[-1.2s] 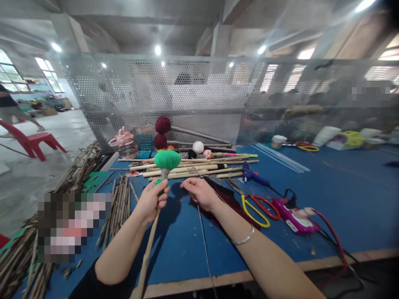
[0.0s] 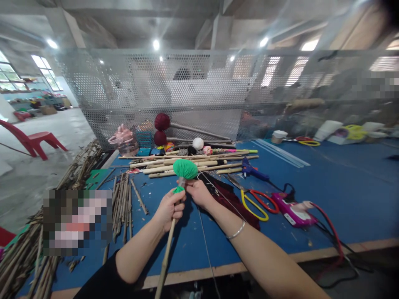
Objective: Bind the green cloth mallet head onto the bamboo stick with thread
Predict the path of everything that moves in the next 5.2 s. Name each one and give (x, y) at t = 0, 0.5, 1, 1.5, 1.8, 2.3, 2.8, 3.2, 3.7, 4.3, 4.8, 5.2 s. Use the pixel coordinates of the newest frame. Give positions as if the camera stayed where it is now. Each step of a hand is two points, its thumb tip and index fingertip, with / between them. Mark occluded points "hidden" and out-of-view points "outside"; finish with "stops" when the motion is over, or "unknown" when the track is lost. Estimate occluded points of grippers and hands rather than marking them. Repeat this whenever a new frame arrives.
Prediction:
thin grey thread: (203, 233) (202, 233) (202, 231) (197, 226) (197, 226) (199, 233) (200, 229) (200, 231) (202, 236) (202, 230) stops
left hand: (186, 190)/(181, 194) (179, 185)/(182, 197) (171, 176)/(176, 180) (179, 188)/(176, 190) (183, 192)/(179, 193) (176, 185)/(179, 190) (178, 189)/(173, 188) (179, 188)/(177, 190) (185, 191)/(179, 189) (179, 187)/(176, 187) (177, 184)/(178, 186) (179, 190)/(175, 187)
right hand: (183, 186)/(180, 191) (185, 182)/(182, 183) (187, 182)/(183, 181) (183, 183)/(184, 184) (182, 183)/(183, 184) (183, 183)/(181, 185) (180, 184)/(184, 187) stops

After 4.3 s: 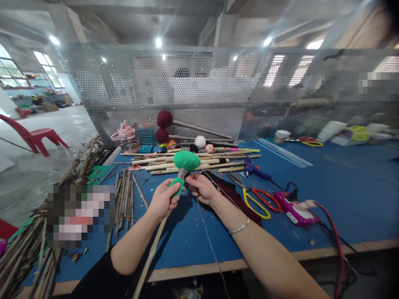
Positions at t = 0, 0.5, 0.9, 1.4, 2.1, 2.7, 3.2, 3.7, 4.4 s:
bamboo mallet with green cloth head: (186, 161) (188, 165) (183, 163) (194, 166) (186, 162) (189, 166) (185, 163) (190, 166) (183, 162)
left hand: (182, 183)/(179, 183) (180, 181)/(180, 183) (182, 186)/(178, 184) (183, 184)/(185, 191) (182, 185)/(177, 184) (175, 180)/(176, 181) (182, 187)/(177, 190) (182, 185)/(187, 192) (182, 185)/(178, 193)

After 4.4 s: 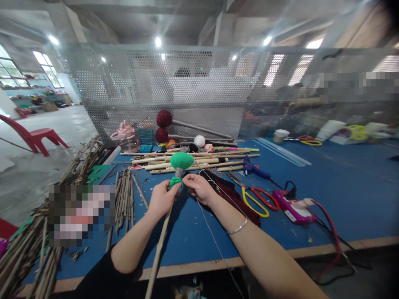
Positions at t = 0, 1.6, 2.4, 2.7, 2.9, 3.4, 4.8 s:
bamboo mallet with green cloth head: (182, 161) (184, 170) (175, 179) (188, 166) (192, 166) (195, 164) (189, 163)
thin grey thread: (209, 227) (210, 237) (208, 247) (210, 234) (211, 233) (213, 235) (214, 229)
left hand: (181, 184)/(177, 192) (174, 171)/(175, 171) (174, 172)/(174, 170) (178, 174)/(178, 171) (190, 188)/(184, 186) (184, 182)/(187, 190) (185, 186)/(180, 187)
right hand: (182, 179)/(185, 182) (176, 187)/(182, 188) (167, 198)/(175, 200) (180, 182)/(184, 185) (184, 177)/(189, 182) (186, 180)/(189, 183) (187, 177)/(190, 177)

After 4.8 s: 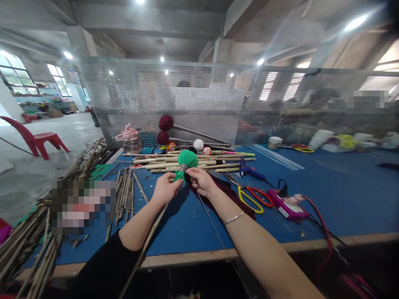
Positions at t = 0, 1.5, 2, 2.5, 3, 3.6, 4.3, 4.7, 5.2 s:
left hand: (184, 180)/(179, 182) (181, 176)/(185, 183) (186, 171)/(184, 180) (186, 176)/(184, 186) (180, 175)/(178, 184) (181, 176)/(180, 184) (184, 180)/(179, 184) (181, 175)/(176, 179) (180, 176)/(184, 181)
right hand: (186, 171)/(188, 173) (181, 177)/(184, 181) (182, 175)/(185, 179) (181, 175)/(187, 179) (181, 176)/(185, 179) (184, 175)/(185, 177) (184, 174)/(188, 179) stops

